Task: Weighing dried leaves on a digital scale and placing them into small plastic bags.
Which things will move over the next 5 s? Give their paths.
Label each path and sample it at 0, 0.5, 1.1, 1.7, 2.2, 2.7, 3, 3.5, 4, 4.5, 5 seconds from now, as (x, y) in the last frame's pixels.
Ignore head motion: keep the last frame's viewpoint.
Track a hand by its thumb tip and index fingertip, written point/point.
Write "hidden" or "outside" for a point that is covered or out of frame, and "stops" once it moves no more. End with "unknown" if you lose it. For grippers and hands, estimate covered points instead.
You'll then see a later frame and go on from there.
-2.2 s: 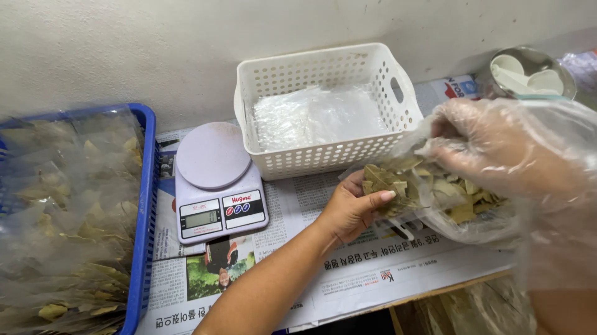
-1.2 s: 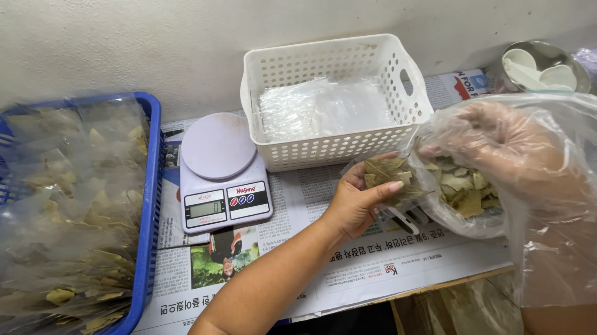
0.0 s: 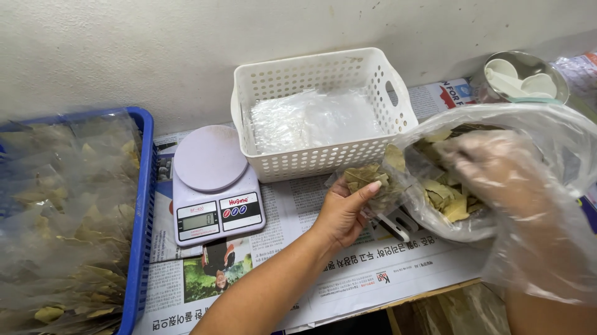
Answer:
small plastic bag of dried leaves: (371, 184) (379, 191) (381, 192) (385, 196) (383, 195) (385, 199) (386, 196) (383, 185) (378, 184) (270, 195) (192, 152)
left hand: (377, 186)/(371, 170) (383, 194)/(380, 178) (384, 197)/(381, 182) (388, 202)/(386, 185) (387, 200)/(387, 183) (385, 205)/(386, 190) (389, 204)/(387, 188) (391, 197)/(387, 175) (388, 190)/(384, 176) (278, 201)/(269, 175) (193, 241)/(165, 220)
right hand: (460, 154)/(447, 145) (492, 167)/(498, 156) (487, 170)/(486, 160) (460, 150)/(463, 158) (460, 158)/(468, 166) (477, 172)/(472, 165) (465, 156)/(484, 173) (411, 158)/(408, 163) (431, 167)/(422, 172) (288, 170)/(293, 123) (192, 114)/(187, 123)

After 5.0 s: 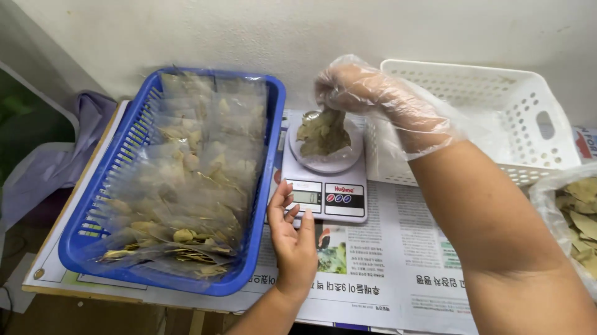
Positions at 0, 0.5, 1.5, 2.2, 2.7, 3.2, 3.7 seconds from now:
small plastic bag of dried leaves: (323, 132) (323, 147) (323, 147) (322, 151) (333, 209) (284, 271) (149, 104)
left hand: (306, 213)/(285, 187) (297, 219)/(279, 188) (318, 218)/(303, 188) (338, 199)/(319, 171) (358, 224)/(299, 180) (297, 280)/(279, 263) (145, 155)/(155, 132)
right hand: (331, 98)/(322, 105) (324, 89)/(318, 97) (306, 105)/(324, 101) (313, 114)/(327, 116) (349, 197)/(365, 206) (318, 250)/(309, 239) (193, 83)/(187, 102)

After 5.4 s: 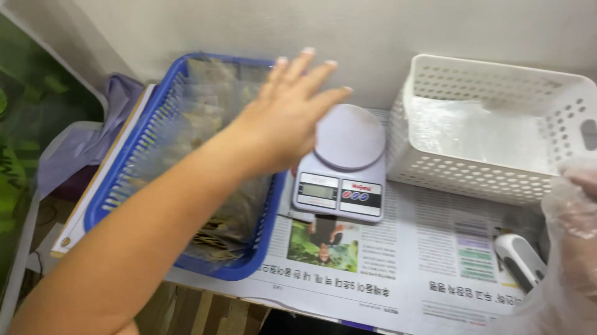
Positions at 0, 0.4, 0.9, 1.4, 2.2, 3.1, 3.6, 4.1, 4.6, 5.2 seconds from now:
small clear plastic bag: hidden hidden hidden (473, 85) (500, 234) (433, 224) (433, 220) (455, 229) (474, 221) (476, 226)
left hand: (300, 125)/(347, 91) (449, 131)/(458, 130) (436, 129)/(444, 121) (438, 86)/(438, 94) (518, 229)/(524, 196) (415, 216)/(402, 205) (417, 214)/(411, 221) (437, 218)/(434, 242) (452, 207)/(448, 239) (453, 212)/(457, 248)
right hand: (562, 180)/(583, 223) outside outside outside (522, 243)/(516, 233) (481, 213)/(489, 253) (472, 206)/(473, 237) (505, 219)/(509, 254) outside outside

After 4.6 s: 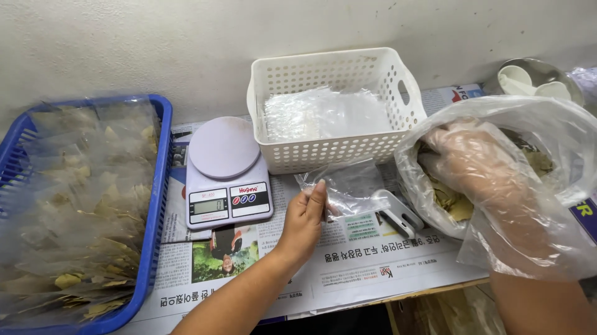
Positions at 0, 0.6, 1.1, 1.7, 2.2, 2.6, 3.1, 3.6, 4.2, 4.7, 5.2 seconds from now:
small clear plastic bag: (343, 189) (346, 193) (392, 178) (416, 172) (413, 170) (425, 168) (429, 169) (409, 176) (354, 187) (353, 196) (358, 195)
handful of dried bay leaves: hidden hidden (518, 149) (511, 136) (467, 139) (452, 147) hidden hidden hidden hidden hidden
left hand: (322, 183)/(328, 212) (323, 187)/(339, 217) (365, 170)/(377, 199) (387, 160)/(397, 191) (385, 157)/(384, 189) (407, 163)/(406, 189) (405, 175)/(403, 160) (392, 183)/(388, 163) (364, 207)/(372, 197) (344, 201)/(370, 171) (361, 197)/(357, 175)
right hand: (441, 156)/(427, 141) (471, 153)/(470, 155) (523, 164)/(535, 161) (517, 148)/(529, 141) (476, 137)/(488, 126) (465, 140)/(470, 133) (461, 143)/(457, 140) (442, 163)/(433, 148) (380, 165)/(378, 157) (374, 196)/(357, 163) (454, 163)/(457, 155)

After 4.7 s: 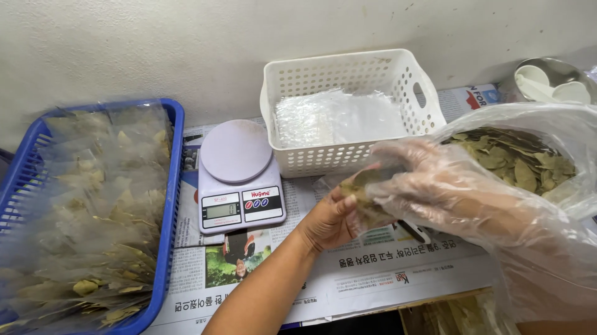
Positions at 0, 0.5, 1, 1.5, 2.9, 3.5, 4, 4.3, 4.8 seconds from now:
small clear plastic bag: (366, 197) (369, 196) (375, 201) (374, 202) (397, 191) (403, 190) (404, 187) (409, 184) (426, 185)
handful of dried bay leaves: hidden hidden hidden (469, 159) (478, 142) (481, 139) (465, 155) (469, 144) (473, 141)
left hand: (356, 202)/(382, 172) (372, 198)/(368, 176) (369, 195)/(360, 186) (363, 189)/(363, 185) (397, 183)/(386, 175) (392, 174)/(393, 184) (394, 170)/(396, 179) (396, 169)/(399, 177) (424, 179)/(416, 179)
right hand: (388, 198)/(369, 165) (468, 164)/(470, 156) (490, 151)/(479, 149) (466, 166)/(474, 147) (475, 154)/(488, 143) (478, 148)/(494, 136) (463, 168)/(462, 160) (470, 153)/(483, 138) (478, 156)/(484, 136)

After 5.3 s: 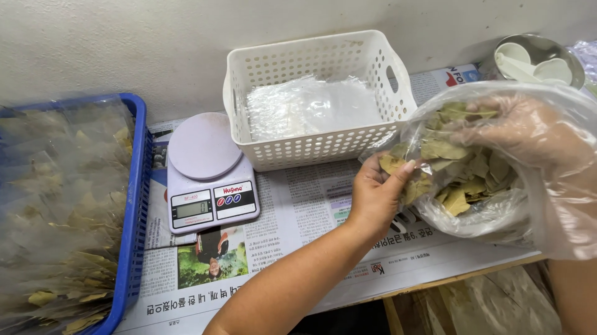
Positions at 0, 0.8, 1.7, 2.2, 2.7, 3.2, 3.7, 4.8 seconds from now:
small clear plastic bag: (409, 169) (406, 172) (397, 180) (394, 177) (386, 187) (378, 204) (365, 218) (356, 199)
handful of dried bay leaves: (446, 135) (438, 149) hidden hidden hidden hidden hidden hidden
left hand: (411, 165)/(404, 156) (398, 169)/(392, 152) (386, 177)/(382, 155) (389, 181)/(384, 156) (373, 171)/(387, 164) (372, 210)/(381, 179) (375, 228)/(388, 202) (359, 201)/(358, 180)
right hand: (455, 142)/(462, 115) (461, 137)/(465, 134) (467, 150)/(467, 149) (420, 141)/(424, 152) (422, 173)/(404, 165) (397, 190)/(380, 173) (390, 205)/(353, 192) (469, 158)/(456, 149)

